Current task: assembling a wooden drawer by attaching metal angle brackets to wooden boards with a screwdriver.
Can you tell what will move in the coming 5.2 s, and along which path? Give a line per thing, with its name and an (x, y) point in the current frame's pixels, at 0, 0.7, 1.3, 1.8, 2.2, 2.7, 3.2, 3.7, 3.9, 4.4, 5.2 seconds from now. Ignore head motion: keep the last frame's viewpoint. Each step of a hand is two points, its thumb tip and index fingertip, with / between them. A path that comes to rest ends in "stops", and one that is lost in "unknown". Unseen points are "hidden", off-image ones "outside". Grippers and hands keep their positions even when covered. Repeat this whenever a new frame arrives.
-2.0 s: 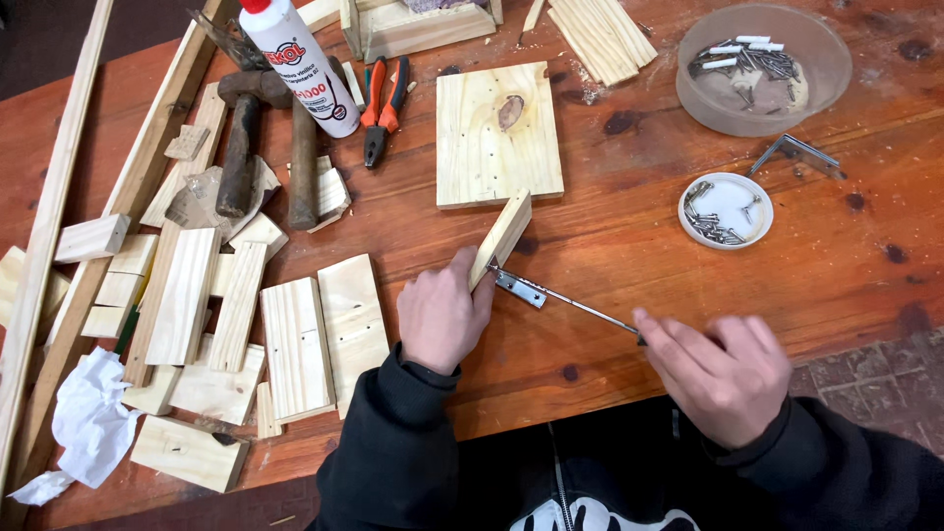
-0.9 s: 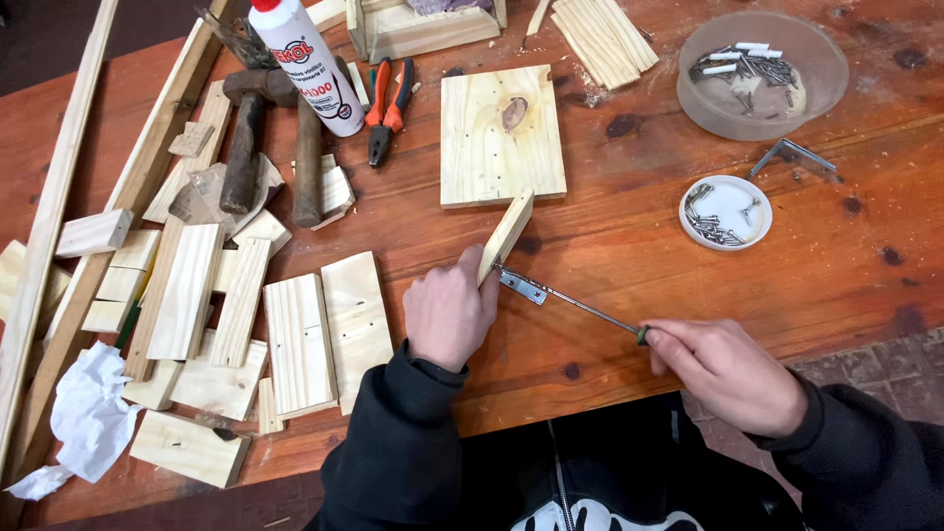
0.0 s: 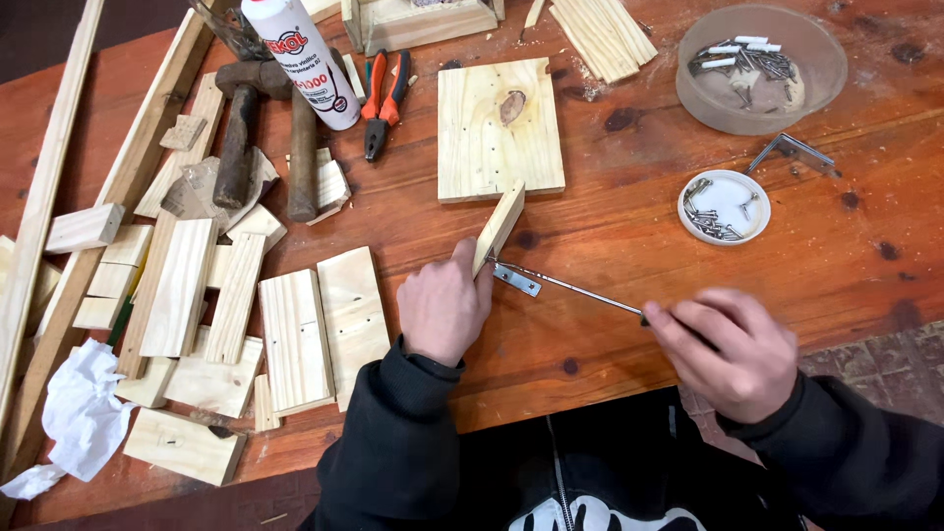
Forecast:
black and green screwdriver: (614, 304) (613, 306) (610, 312) (605, 304) (603, 309) (606, 313) (605, 313) (607, 312) (609, 309) (634, 299) (633, 251)
right hand: (658, 313)/(649, 308) (635, 337)/(648, 275) (636, 345)/(633, 303) (668, 317)/(625, 310) (650, 334)/(625, 306) (659, 342)/(639, 312) (639, 347)/(639, 315) (640, 345)/(635, 308) (658, 328)/(644, 306) (660, 328)/(658, 302) (505, 269)/(501, 259)

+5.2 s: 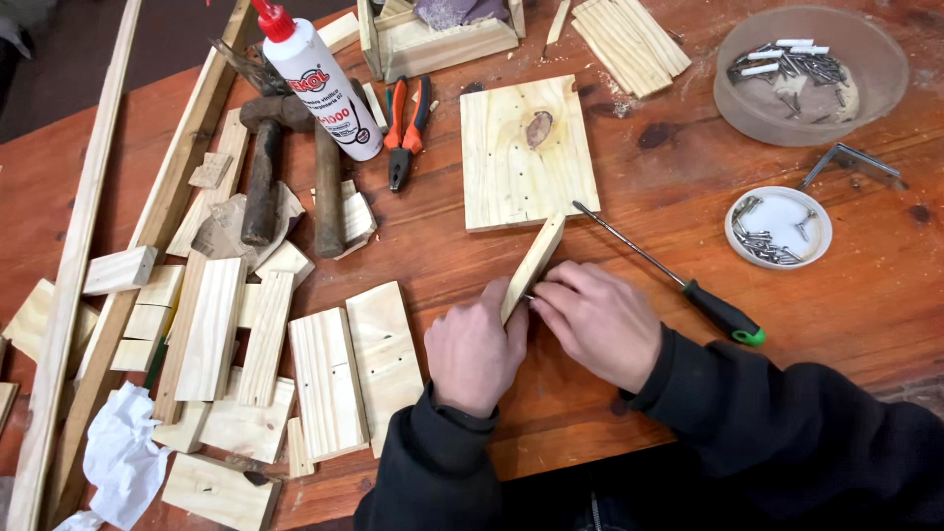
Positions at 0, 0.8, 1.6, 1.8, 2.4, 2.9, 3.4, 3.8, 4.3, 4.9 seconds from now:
black and green screwdriver: (674, 277) (674, 277) (674, 277) (674, 277) (674, 277) (722, 246) (717, 263) stops
narrow pine board with screw holes: (528, 273) (531, 281) (525, 290) (527, 283) (517, 303) (517, 303) (510, 297) (426, 338) (390, 348) (382, 347)
small metal screw: (528, 298) hidden (580, 288) (601, 296) hidden hidden hidden hidden hidden hidden
left hand: (523, 309)/(509, 293) (520, 316)/(509, 306) (537, 321)/(507, 286) (533, 291)/(511, 275) (739, 340)/(721, 312) (700, 320)/(695, 306) (486, 341)/(468, 345) (399, 411)/(366, 371) (409, 433)/(368, 398) (378, 437)/(345, 419)
right hand: (540, 303)/(535, 291) (540, 314)/(544, 315) (587, 288)/(592, 289) (611, 298)/(614, 292) (791, 248)/(805, 235) (737, 272)/(742, 252) (617, 333)/(625, 296) (451, 468)/(434, 376) (436, 427)/(397, 381) (415, 451)/(410, 406)

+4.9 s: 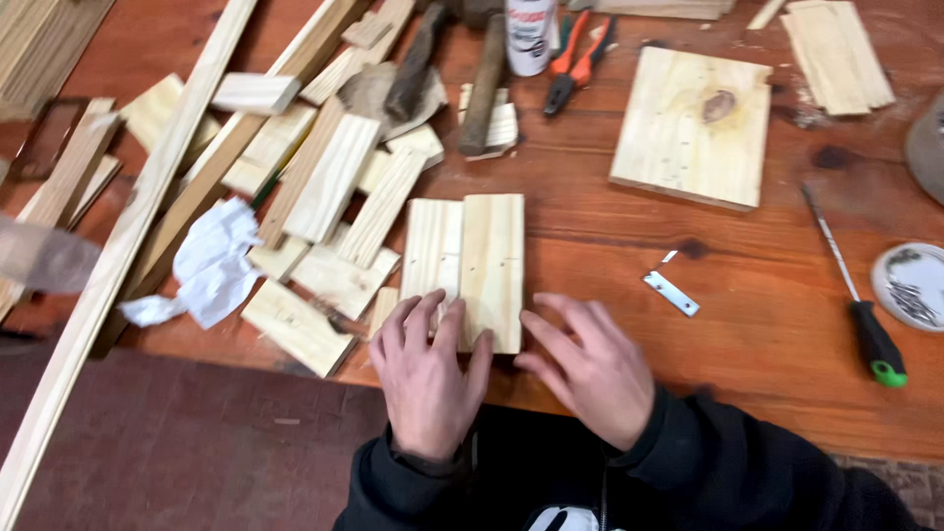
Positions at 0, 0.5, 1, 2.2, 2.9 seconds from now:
metal angle bracket: (662, 286) (738, 274) outside outside outside
left hand: (486, 332)/(461, 304) (722, 325)/(726, 271) outside outside (721, 415)/(679, 308)
right hand: (516, 358)/(527, 316) (818, 280)/(820, 280) outside outside (753, 372)/(788, 330)

